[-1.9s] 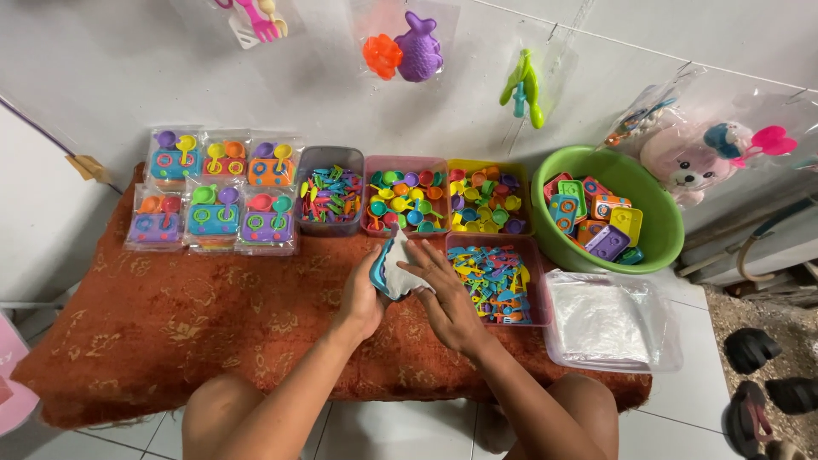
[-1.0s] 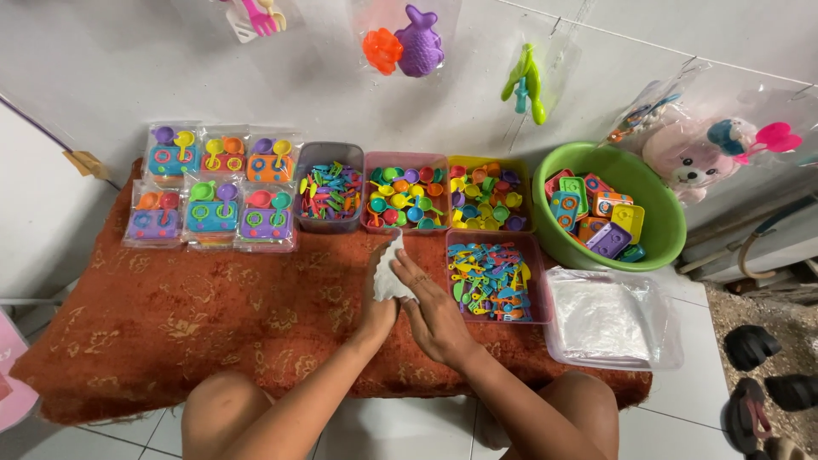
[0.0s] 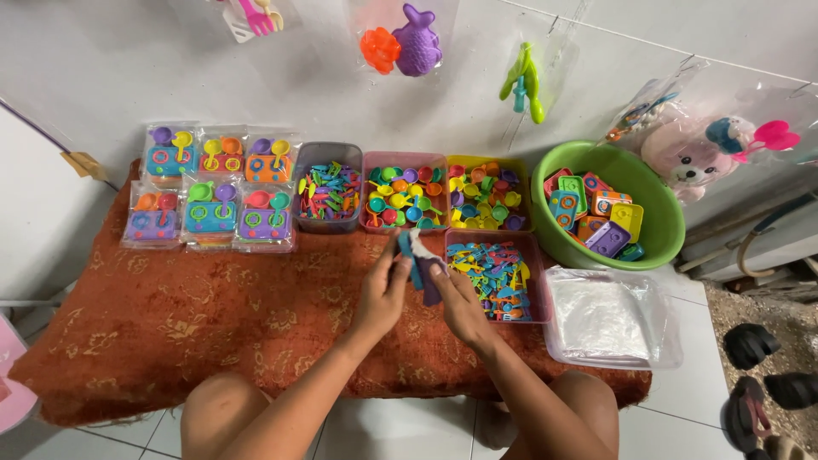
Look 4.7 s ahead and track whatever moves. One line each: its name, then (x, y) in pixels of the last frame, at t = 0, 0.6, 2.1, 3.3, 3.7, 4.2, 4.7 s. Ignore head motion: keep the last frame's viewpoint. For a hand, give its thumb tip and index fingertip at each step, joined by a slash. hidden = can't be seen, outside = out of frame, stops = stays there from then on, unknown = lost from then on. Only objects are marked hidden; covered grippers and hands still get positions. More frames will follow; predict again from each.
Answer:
blue plastic toy stove: (409, 256) (387, 266) (409, 265) (403, 263) (408, 268) hidden hidden
purple and white sandpaper piece: (427, 267) (403, 262) (431, 279) (439, 273) (426, 273) (406, 262) (414, 256)
left hand: (410, 261)/(401, 229) (380, 241)/(394, 251) (401, 252)/(406, 228) (392, 250)/(400, 226) (421, 278)/(424, 280) (407, 280)/(398, 260) (403, 270)/(397, 249)
right hand: (437, 266)/(416, 285) (419, 278)/(397, 250) (456, 256)/(431, 283) (475, 241)/(458, 263) (435, 265)/(421, 246) (410, 283)/(398, 247) (410, 280)/(397, 248)

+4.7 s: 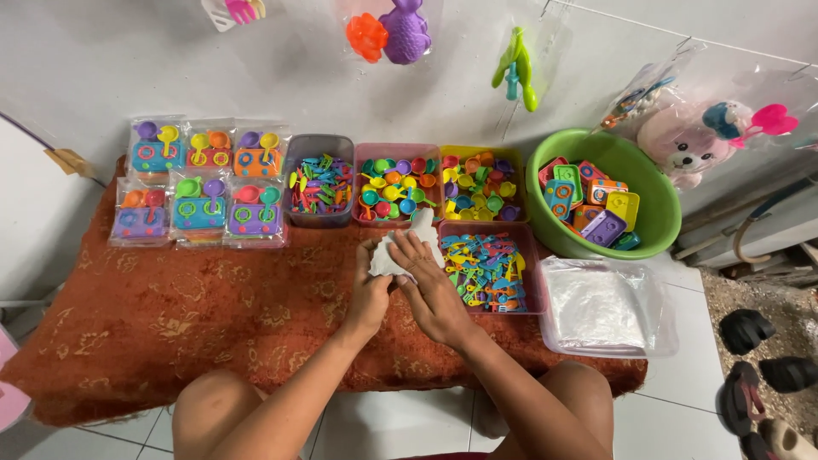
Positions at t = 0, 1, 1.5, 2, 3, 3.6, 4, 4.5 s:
blue plastic toy stove: hidden (371, 253) (375, 256) (378, 254) (395, 266) (396, 263) (393, 268) (397, 260)
purple and white sandpaper piece: (404, 249) (409, 262) (414, 265) (415, 264) (407, 249) (412, 265) (408, 257) (425, 260)
left hand: (394, 263)/(388, 242) (395, 243)/(386, 227) (400, 244)/(393, 230) (401, 246)/(396, 228) (391, 253)/(400, 225) (403, 255)/(412, 222) (387, 239)/(416, 237) (395, 258)/(397, 222)
right hand: (401, 274)/(387, 241) outside unknown

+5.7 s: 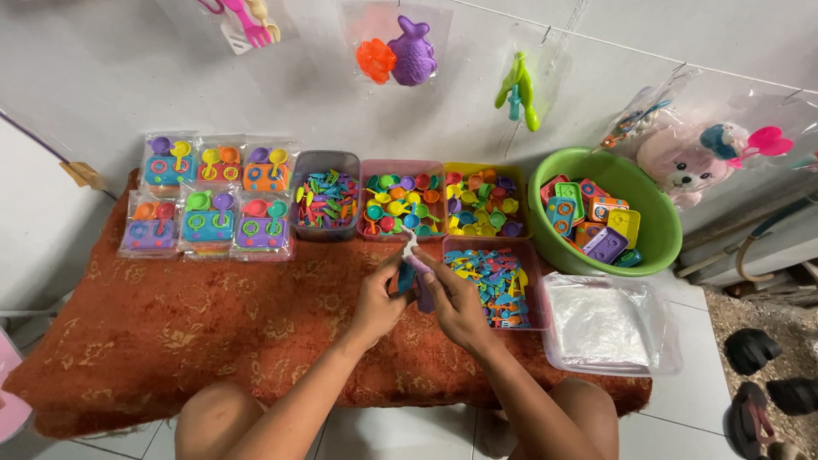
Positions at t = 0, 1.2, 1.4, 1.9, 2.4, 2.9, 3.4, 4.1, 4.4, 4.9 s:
blue plastic toy stove: (405, 276) (408, 272) (403, 270) (398, 270) (392, 275) (399, 274) (388, 275) (395, 277) (397, 272) (396, 269)
purple and white sandpaper piece: (421, 271) (427, 274) (423, 277) (420, 275) (414, 264) (419, 268) (406, 268) (412, 304) (403, 305) (405, 307)
left hand: (421, 293)/(413, 247) (416, 293)/(425, 285) (413, 292)/(425, 281) (417, 285)/(417, 285) (400, 292)/(411, 290) (409, 291)/(422, 258) (391, 277)/(408, 275) (382, 266)/(401, 246) stops
right hand: (429, 275)/(412, 255) (433, 268)/(422, 244) (432, 277)/(422, 252) (424, 276)/(414, 252) (412, 285)/(401, 258) (424, 275)/(413, 247) (413, 286)/(400, 264) (413, 285)/(393, 279) (412, 288)/(393, 272) (413, 286)/(391, 280)

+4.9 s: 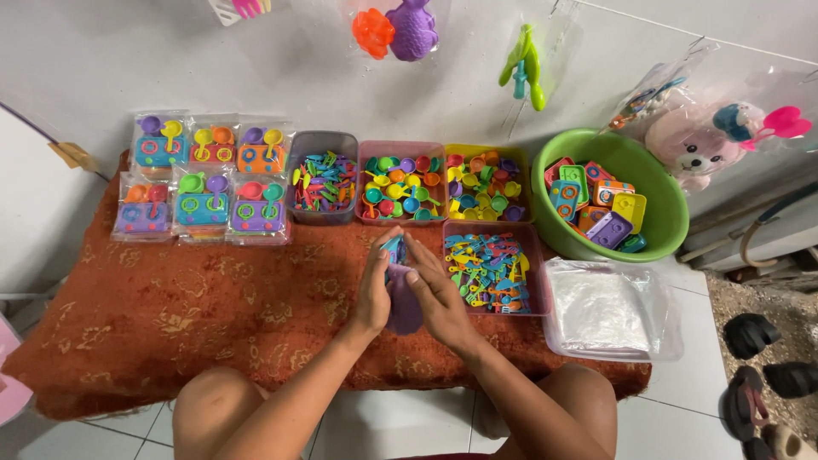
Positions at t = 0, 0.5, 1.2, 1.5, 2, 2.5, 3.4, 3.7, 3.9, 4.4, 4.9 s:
blue plastic toy stove: (394, 253) (399, 255) (391, 262) (395, 259) (396, 264) (398, 268) (367, 256) (368, 256) (381, 261) (402, 255) (400, 256)
purple and white sandpaper piece: (403, 293) (403, 282) (412, 283) (420, 264) (420, 274) (419, 277) (387, 259) (390, 265) (399, 276) (425, 268) (416, 251)
left hand: (383, 250)/(399, 225) (388, 255)/(409, 235) (373, 245)/(398, 221) (379, 249)/(393, 218) (375, 246)/(403, 224) (384, 248)/(412, 229) (334, 235)/(367, 229) (335, 236)/(371, 232) (357, 236)/(381, 241) (381, 231)/(411, 247) (389, 235)/(415, 245)
right hand: (411, 271)/(389, 265) (403, 275)/(388, 253) (432, 257)/(412, 248) (427, 257)/(412, 263) (429, 254)/(413, 260) (432, 252)/(418, 259) (388, 284)/(377, 262) (393, 279)/(382, 254) (400, 271)/(394, 252) (426, 250)/(421, 241) (428, 259)/(416, 242)

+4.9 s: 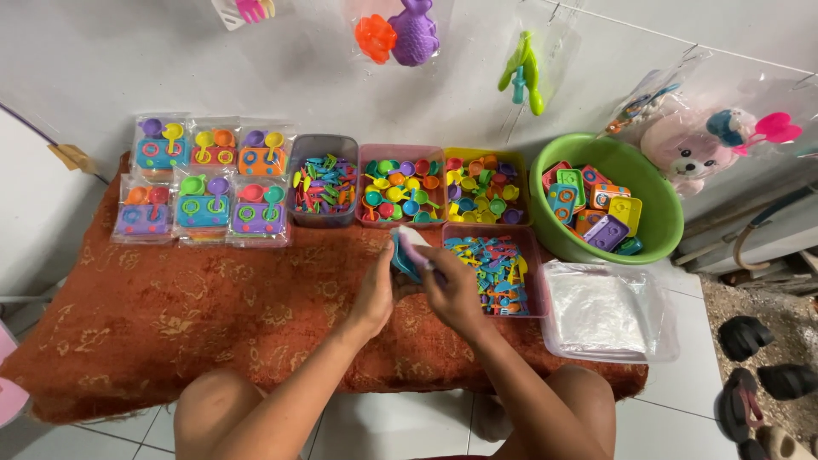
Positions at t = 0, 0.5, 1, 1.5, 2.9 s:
left hand: (390, 237)/(416, 247) (395, 243)/(415, 247) (404, 226)/(423, 230) (395, 231)/(418, 241) (386, 239)/(408, 244)

